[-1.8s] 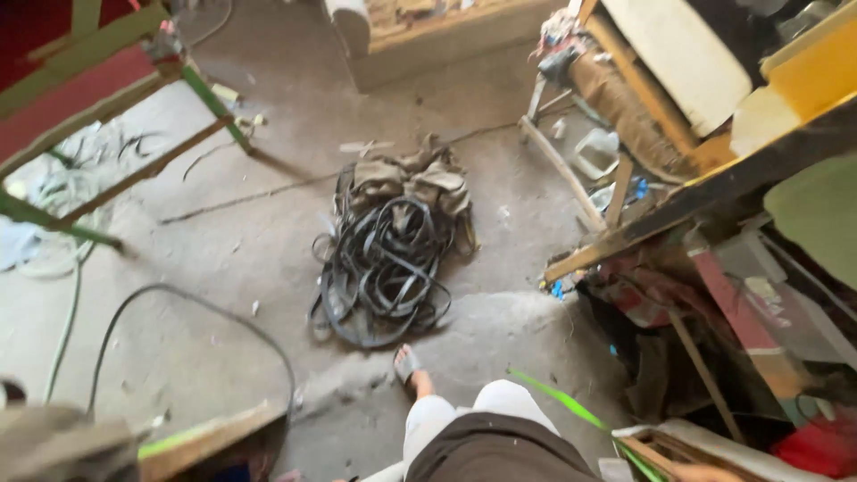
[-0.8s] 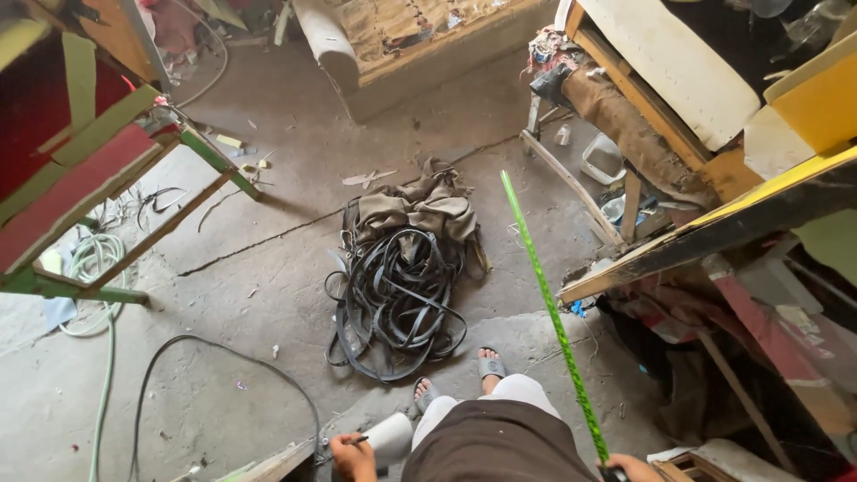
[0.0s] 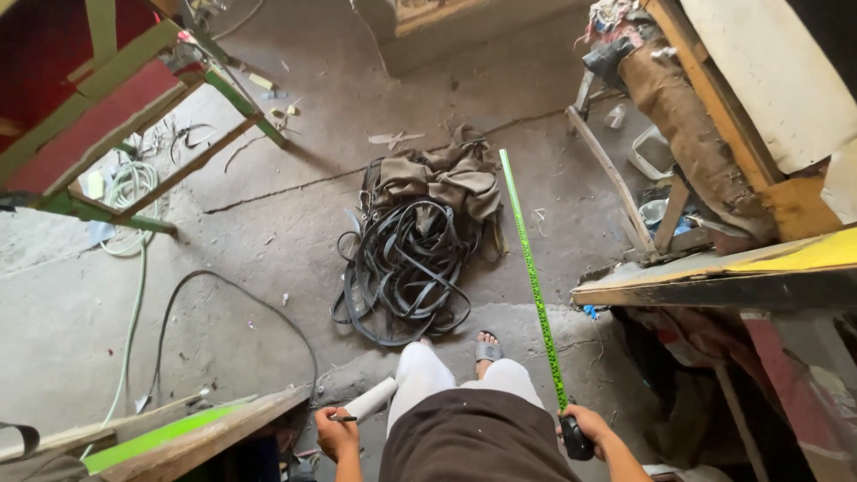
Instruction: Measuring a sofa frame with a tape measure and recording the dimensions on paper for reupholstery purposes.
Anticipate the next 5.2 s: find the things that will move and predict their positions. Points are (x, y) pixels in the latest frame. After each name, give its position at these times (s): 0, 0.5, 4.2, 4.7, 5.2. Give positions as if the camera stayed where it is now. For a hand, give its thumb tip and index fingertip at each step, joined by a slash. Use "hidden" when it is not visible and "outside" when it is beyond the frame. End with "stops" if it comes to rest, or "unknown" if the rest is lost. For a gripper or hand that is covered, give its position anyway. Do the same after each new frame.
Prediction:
green tape measure with black case: (576, 438) (556, 380) hidden hidden (446, 23)
black pen: (343, 419) (335, 365) hidden hidden hidden
rectangular pale sheet with written measurements: (371, 400) (359, 364) outside stops
left hand: (338, 411)/(335, 412) (330, 362)/(325, 362) unknown
right hand: (563, 411)/(558, 415) (546, 355)/(542, 358) unknown

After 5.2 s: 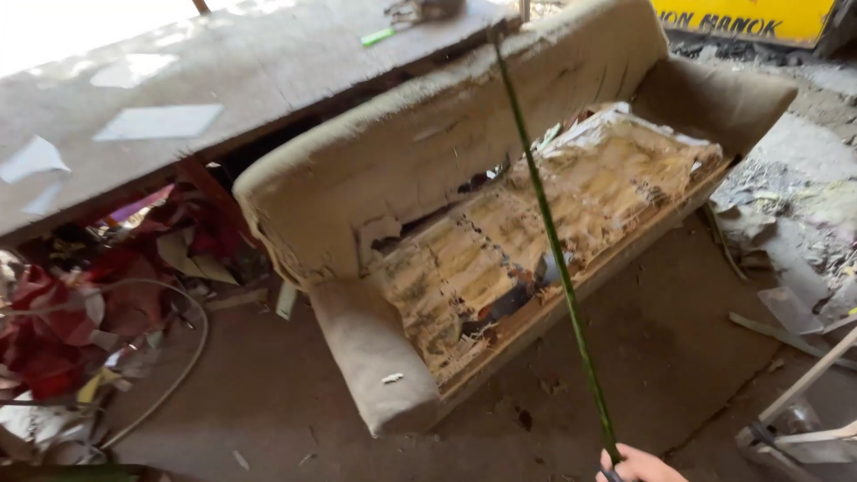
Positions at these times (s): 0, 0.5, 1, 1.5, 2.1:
green tape measure with black case: (611, 471) (506, 440) (494, 468) (495, 474) (493, 477)
left hand: (455, 464)/(458, 460) (500, 439)/(495, 421) (503, 456)/(496, 439) (499, 448)/(497, 458) (509, 453)/(500, 458)
right hand: (609, 476)/(612, 461) (507, 400)/(499, 408) (495, 431)/(494, 435) (498, 436)/(503, 450) (525, 406)/(522, 415)

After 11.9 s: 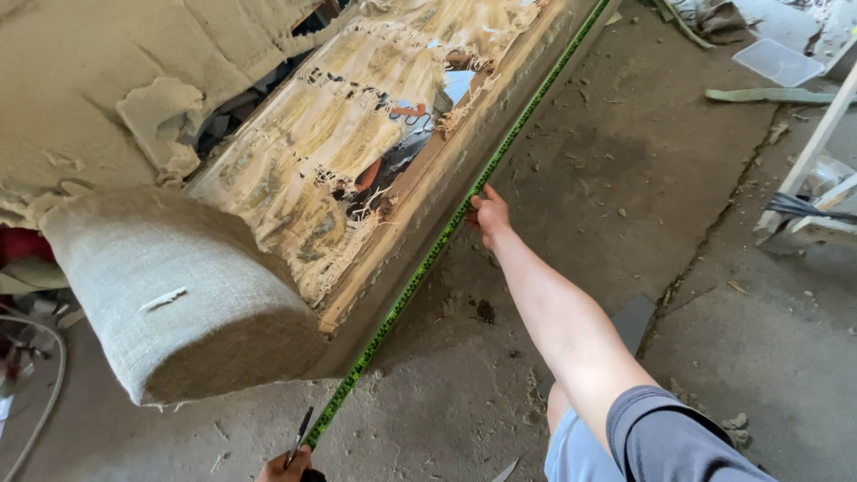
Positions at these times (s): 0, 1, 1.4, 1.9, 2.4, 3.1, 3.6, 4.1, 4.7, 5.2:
black pen: (300, 435) (305, 420) stops
left hand: (308, 445)/(307, 469) (311, 430)/(308, 443) (306, 427)/(306, 443) (305, 424)/(305, 435) (306, 420)/(308, 433) (309, 426)/(309, 433) (309, 426)/(309, 435) (307, 430)/(305, 455) (308, 428)/(305, 445) (304, 431)/(303, 440)
right hand: (474, 197)/(487, 186) (480, 193)/(489, 179) (478, 196)/(491, 179) (472, 197)/(487, 180) (471, 199)/(486, 180) (475, 197)/(485, 180) (474, 196)/(485, 180) (462, 209)/(476, 181) (461, 202)/(477, 182) (468, 203)/(483, 179)

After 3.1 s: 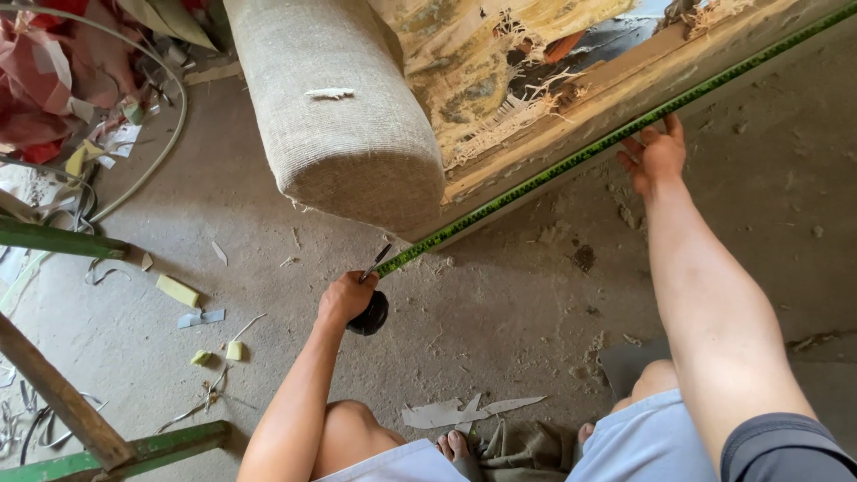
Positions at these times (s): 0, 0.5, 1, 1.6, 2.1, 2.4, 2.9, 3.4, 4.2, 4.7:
green tape measure with black case: (368, 313) (369, 312) (366, 319) (370, 317) (364, 316) (367, 312) (373, 311) (422, 296) (466, 279) (452, 286)
black pen: (376, 261) (376, 261) (368, 266) (370, 265) (372, 264) (374, 259) (380, 260) (406, 259) (419, 260) (425, 259)
left hand: (376, 276)/(370, 281) (375, 276)/(369, 283) (371, 278)/(360, 296) (373, 277)/(363, 289) (371, 279)/(365, 284) (371, 273)/(363, 282) (376, 271)/(373, 283) (399, 274)/(397, 279) (411, 294)/(414, 274) (415, 289)/(411, 284)
right hand: (650, 129)/(672, 114) (650, 127)/(672, 114) (628, 137)/(663, 110) (637, 129)/(664, 111) (633, 132)/(668, 111) (640, 126)/(672, 108) (647, 132)/(662, 124) (715, 116)/(690, 109) (816, 135)/(793, 119) (790, 143)/(777, 127)

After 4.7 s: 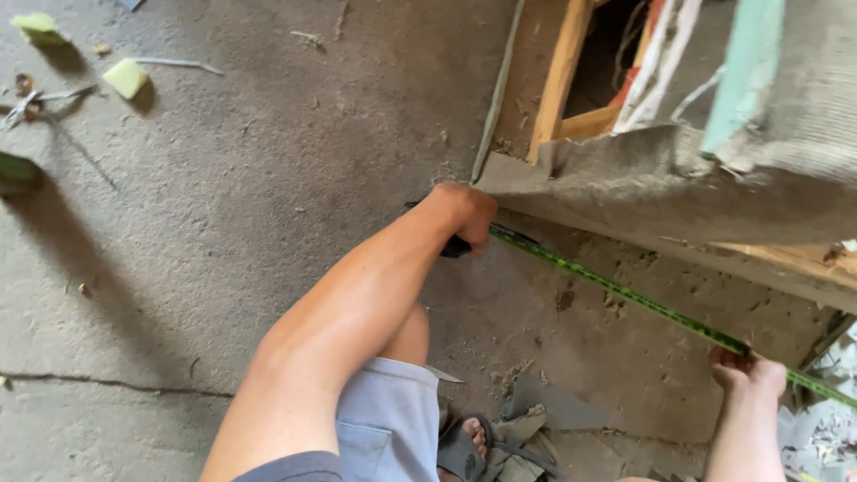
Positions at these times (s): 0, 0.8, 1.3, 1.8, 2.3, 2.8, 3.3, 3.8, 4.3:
green tape measure with black case: (455, 244) (510, 381) hidden hidden hidden hidden hidden hidden hidden
black pen: (513, 234) (593, 345) outside hidden hidden hidden hidden hidden hidden
left hand: (477, 252)/(466, 238) (587, 402)/(551, 372) unknown
right hand: (747, 357)/(755, 344) (660, 346)/(658, 340) unknown

